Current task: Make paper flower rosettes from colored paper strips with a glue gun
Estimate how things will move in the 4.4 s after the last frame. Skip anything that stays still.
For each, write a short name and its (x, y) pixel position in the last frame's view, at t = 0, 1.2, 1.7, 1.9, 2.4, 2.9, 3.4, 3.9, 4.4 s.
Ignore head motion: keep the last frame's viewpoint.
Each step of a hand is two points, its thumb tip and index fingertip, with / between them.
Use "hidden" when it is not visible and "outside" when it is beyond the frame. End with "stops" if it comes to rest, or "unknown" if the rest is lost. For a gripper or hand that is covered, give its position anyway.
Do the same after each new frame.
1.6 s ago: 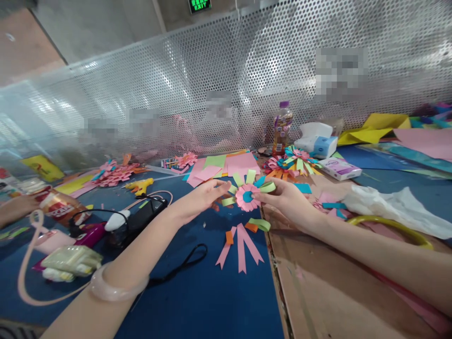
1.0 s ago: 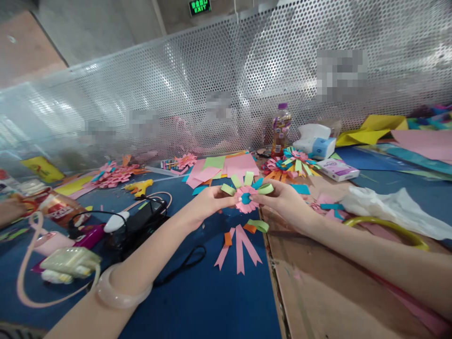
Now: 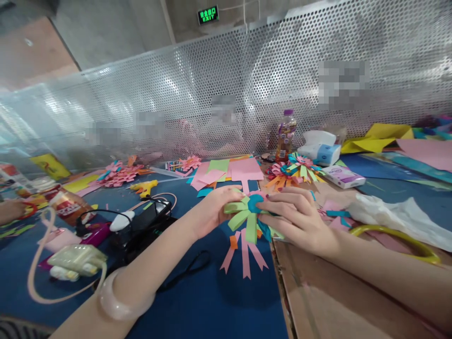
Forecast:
pink paper flower rosette with green and blue loops: (253, 206) (253, 205) (253, 206) (253, 206) (256, 193) (259, 194) stops
left hand: (246, 194)/(249, 190) (249, 199)/(239, 180) (250, 199)/(240, 179) (249, 199)/(239, 180) (226, 177)/(232, 179) (245, 197)/(240, 189) (243, 198)/(240, 197) (242, 197)/(241, 196) (241, 196)/(241, 193)
right hand: (269, 218)/(261, 221) (267, 221)/(257, 223) (267, 221)/(257, 223) (268, 220)/(257, 222) (264, 195)/(265, 193) (265, 192)/(268, 194) (264, 194)/(267, 194) stops

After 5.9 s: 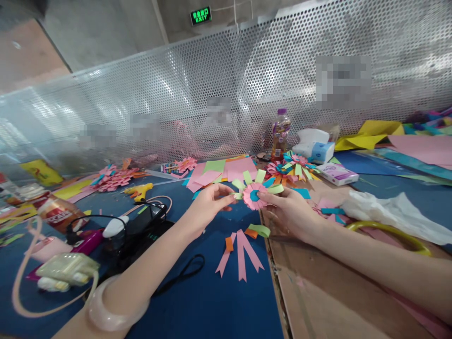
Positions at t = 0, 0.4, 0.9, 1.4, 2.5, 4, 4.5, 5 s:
pink paper flower rosette with green and blue loops: (254, 195) (254, 195) (254, 195) (254, 196) (252, 202) (250, 211) stops
black smartphone: (146, 249) (146, 249) (146, 249) (146, 249) hidden (158, 236) (152, 237) (161, 236)
right hand: (260, 193)/(263, 195) (260, 193)/(263, 194) (260, 193)/(263, 195) (259, 193)/(263, 195) (257, 198)/(260, 200) (255, 198)/(252, 188) (127, 255)/(154, 284) (132, 259)/(155, 278)

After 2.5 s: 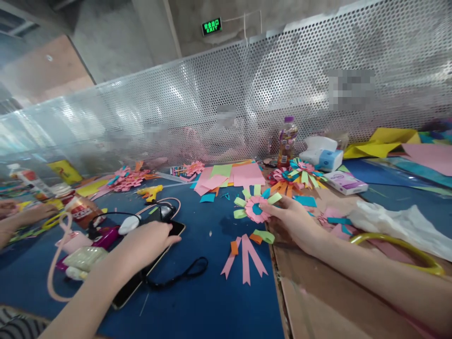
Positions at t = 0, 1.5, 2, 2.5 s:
right hand: (262, 204)/(265, 206) (260, 204)/(257, 194) (140, 252)/(165, 280) (144, 256)/(165, 275)

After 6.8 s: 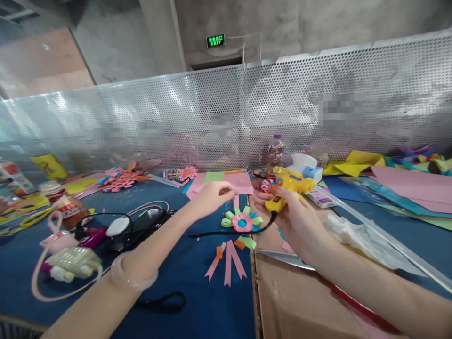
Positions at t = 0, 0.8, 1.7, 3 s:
yellow hot glue gun: (290, 185) (295, 205) (291, 209) (291, 209)
left hand: (239, 193)/(239, 200) (229, 212)/(228, 212) (239, 218)/(236, 205) (253, 243)/(256, 242)
right hand: (275, 189)/(270, 187) (281, 217)/(276, 228) (277, 219)/(271, 229) (275, 219)/(273, 233)

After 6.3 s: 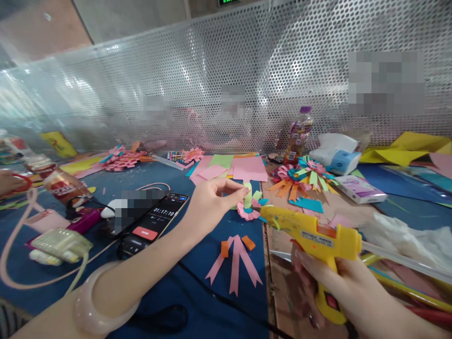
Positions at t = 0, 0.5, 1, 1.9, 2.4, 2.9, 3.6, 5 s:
pink paper flower rosette with green and blue loops: (249, 208) (249, 208) (249, 208) (249, 208) (249, 208) (249, 208) (244, 213) (252, 178)
light green paper strip loop: (248, 194) (240, 186) (240, 183) (158, 127) (163, 132) (163, 130) (222, 180) (228, 183)
yellow hot glue gun: (316, 239) (316, 235) (315, 228) hidden hidden (131, 177) stops
left hand: (246, 190)/(246, 194) (243, 185)/(242, 187) (242, 185)/(241, 187) (150, 123)/(151, 127) (157, 128)/(157, 134) (157, 127)/(155, 131) (221, 176)/(221, 177) (227, 183)/(219, 181)
right hand: (291, 252)/(297, 271) (296, 246)/(301, 272) (298, 243)/(296, 271) unknown

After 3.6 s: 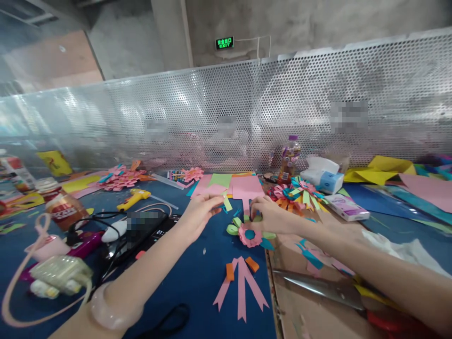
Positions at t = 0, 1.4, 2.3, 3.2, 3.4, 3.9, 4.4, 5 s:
pink paper flower rosette with green and blue loops: (250, 234) (257, 202) stops
light green paper strip loop: (227, 202) (233, 203) (233, 205) stops
left hand: (226, 197)/(226, 198) (231, 204)/(223, 202) (236, 207)/(227, 206) (238, 208)/(229, 207) (238, 208)/(229, 208) (237, 206)/(228, 205) (237, 207)/(227, 205) (232, 197)/(232, 201)
right hand: (243, 226)/(252, 220) (253, 195)/(257, 194) (249, 199)/(256, 195) stops

